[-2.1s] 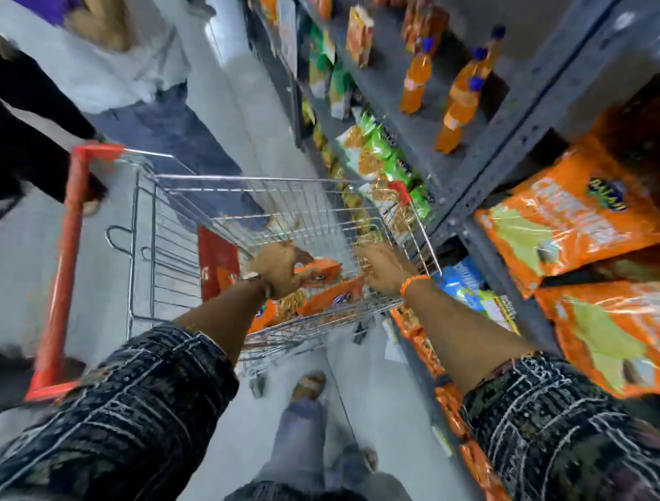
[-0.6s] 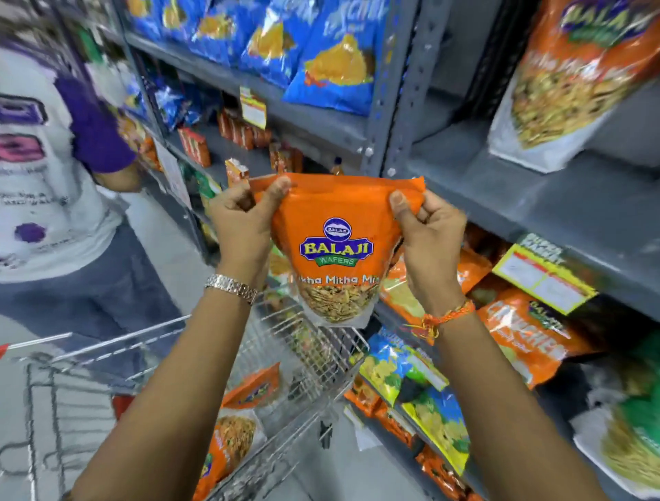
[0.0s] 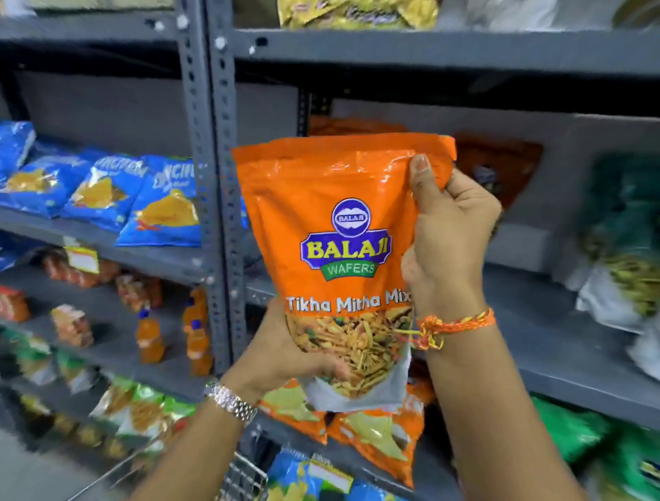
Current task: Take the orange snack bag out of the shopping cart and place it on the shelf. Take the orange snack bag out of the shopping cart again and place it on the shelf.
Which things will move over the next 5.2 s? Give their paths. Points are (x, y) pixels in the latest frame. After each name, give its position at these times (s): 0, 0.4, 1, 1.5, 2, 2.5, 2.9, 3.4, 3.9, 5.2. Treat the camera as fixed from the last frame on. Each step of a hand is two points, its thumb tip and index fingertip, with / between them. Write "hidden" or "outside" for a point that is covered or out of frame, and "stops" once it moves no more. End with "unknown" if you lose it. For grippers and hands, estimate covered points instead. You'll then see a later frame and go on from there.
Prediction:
orange Balaji Tikha Mitha Mix bag: (349, 267) (444, 224) (490, 212) (487, 210) (499, 208) (507, 213) stops
orange Balaji Tikha Mitha Mix bag: outside outside outside outside outside outside outside outside outside (395, 228)
left hand: (355, 374)/(338, 290) (424, 296)/(412, 244) (469, 262)/(455, 235) (458, 260)/(448, 231) (420, 257)/(394, 222) (242, 353)/(215, 310) outside outside outside (361, 127)/(356, 152)
right hand: (416, 163)/(402, 175) (516, 134)/(506, 153) (547, 153)/(546, 160) (543, 155)/(539, 157) (490, 182)/(557, 152) (256, 289)/(280, 245) (114, 500)/(116, 443) outside outside (479, 152)/(468, 166)

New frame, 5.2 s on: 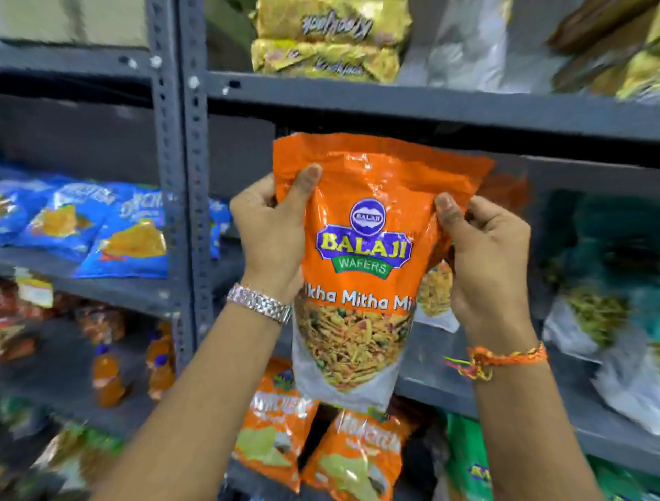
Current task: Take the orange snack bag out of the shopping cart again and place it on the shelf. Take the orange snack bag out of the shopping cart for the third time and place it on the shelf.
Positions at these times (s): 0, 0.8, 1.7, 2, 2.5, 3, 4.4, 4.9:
orange Balaji Tikha Mitha Mix bag: (363, 269) (407, 262) (390, 263) stops
orange Balaji Tikha Mitha Mix bag: outside outside outside outside outside outside outside (184, 380)
left hand: (329, 171)/(324, 194) (374, 188)/(373, 196) (173, 341)/(150, 327) outside outside outside outside (150, 428)/(144, 401)
right hand: (440, 197)/(431, 211) (463, 209)/(457, 214) (230, 323)/(252, 283) outside/(66, 454) outside outside outside (171, 455)/(215, 392)

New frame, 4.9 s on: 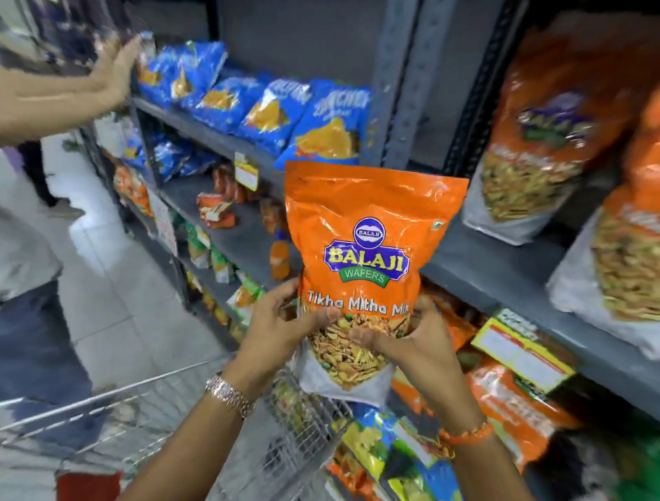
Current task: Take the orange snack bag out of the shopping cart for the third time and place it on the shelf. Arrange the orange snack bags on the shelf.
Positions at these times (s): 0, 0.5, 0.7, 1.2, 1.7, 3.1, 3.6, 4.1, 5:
orange Balaji Tikha Mitha Mix bag: (624, 227) (624, 227) (624, 227) (624, 227) (624, 227) (624, 227) (624, 227) (624, 227) (594, 191)
orange Balaji Tikha Mitha Mix bag: (361, 279) outside outside outside outside outside stops
orange Balaji Tikha Mitha Mix bag: (547, 139) (547, 139) (547, 139) (547, 139) (547, 139) (538, 149) (541, 154) (611, 159) (611, 159)
left hand: (341, 310)/(331, 285) outside/(633, 262) outside outside outside (514, 189)/(502, 158) (518, 197)/(502, 164) (569, 248)/(558, 203) (531, 264)/(529, 213)
right hand: (353, 339)/(387, 300) outside outside outside outside (498, 204)/(566, 192) (523, 214)/(571, 201) (616, 292)/outside (539, 265)/(626, 256)

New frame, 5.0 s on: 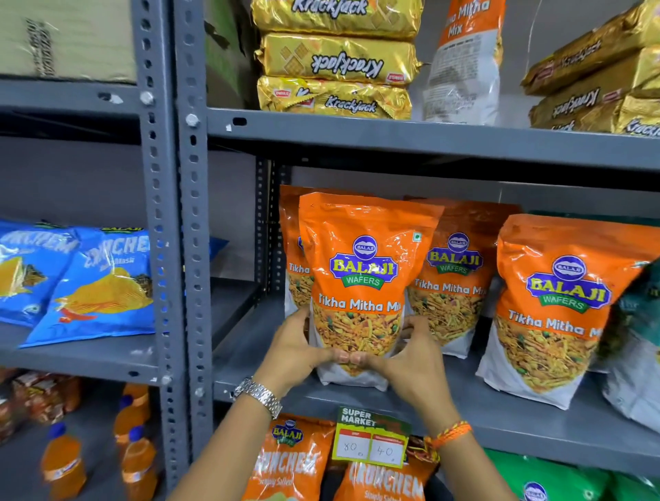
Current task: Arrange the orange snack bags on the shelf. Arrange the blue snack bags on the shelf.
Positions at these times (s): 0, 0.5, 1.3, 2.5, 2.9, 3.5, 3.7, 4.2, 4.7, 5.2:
orange Balaji Tikha Mitha Mix bag: (454, 277) (454, 277) (454, 277) (450, 273) (431, 269) stops
orange Balaji Tikha Mitha Mix bag: (361, 289) (306, 282) (290, 279) stops
orange Balaji Tikha Mitha Mix bag: (559, 310) (559, 310) (559, 310) (559, 310) (559, 310) (548, 305) (511, 301) (475, 297) (470, 297) (453, 294)
left hand: (347, 358)/(330, 314) (285, 349)/(274, 310) (368, 338)/(351, 303) (439, 288)/(427, 277) (467, 305)/(435, 284) (522, 371)/(485, 320) (496, 371)/(457, 320) (464, 369)/(427, 322) (454, 370)/(426, 323) (570, 371)/(530, 324)
right hand: (352, 357)/(396, 328) (292, 348)/(341, 321) (390, 338)/(445, 316) (423, 335)/(484, 326) (529, 370)/(574, 352) (525, 372)/(560, 338) (509, 370)/(535, 337) (486, 371)/(508, 336) (477, 372)/(508, 336) (658, 376)/outside

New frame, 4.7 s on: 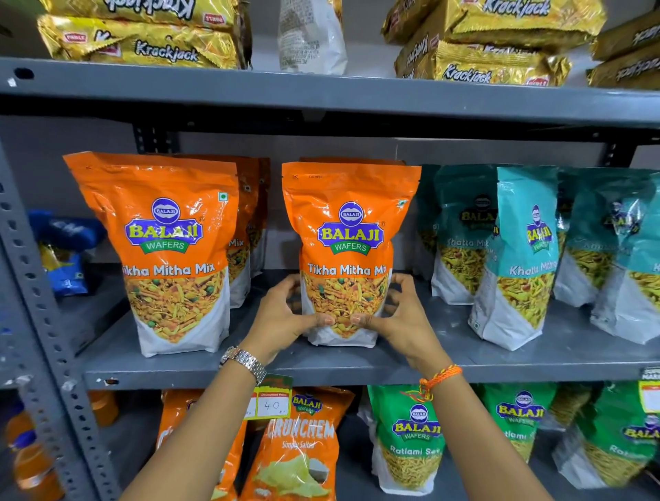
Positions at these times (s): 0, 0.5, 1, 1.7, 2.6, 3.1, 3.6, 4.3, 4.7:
teal Balaji Khatta Mitha Mix bag: (634, 263) (634, 263) (634, 263) (634, 263) (634, 263) (655, 254) outside outside outside
left hand: (333, 322)/(312, 282) (413, 308)/(379, 271) (542, 332)/(477, 283) (514, 334)/(493, 288) (509, 327)/(472, 276) outside/(611, 286) (648, 324)/(596, 295) (648, 329)/(608, 297) (645, 331)/(603, 290)
right hand: (350, 321)/(381, 284) (487, 301)/(518, 283) (528, 303)/(537, 276) (517, 314)/(541, 287) (538, 313)/(560, 279) outside outside/(653, 283) outside outside

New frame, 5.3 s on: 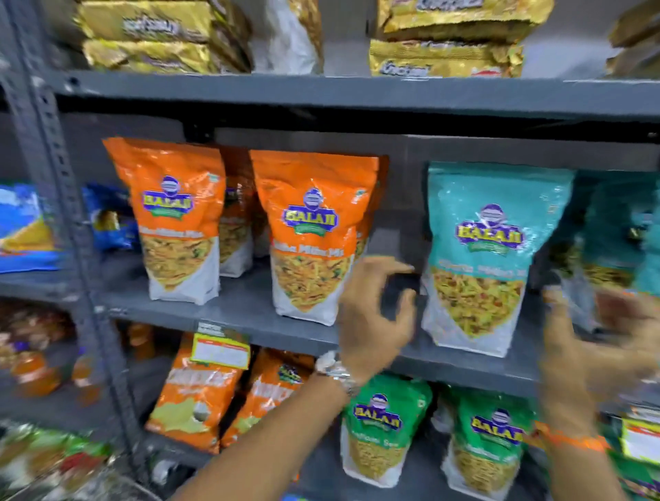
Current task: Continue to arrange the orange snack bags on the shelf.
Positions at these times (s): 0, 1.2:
left hand: (404, 291)/(401, 263) (306, 302)/(292, 272)
right hand: (547, 285)/(563, 296) (320, 302)/(331, 284)

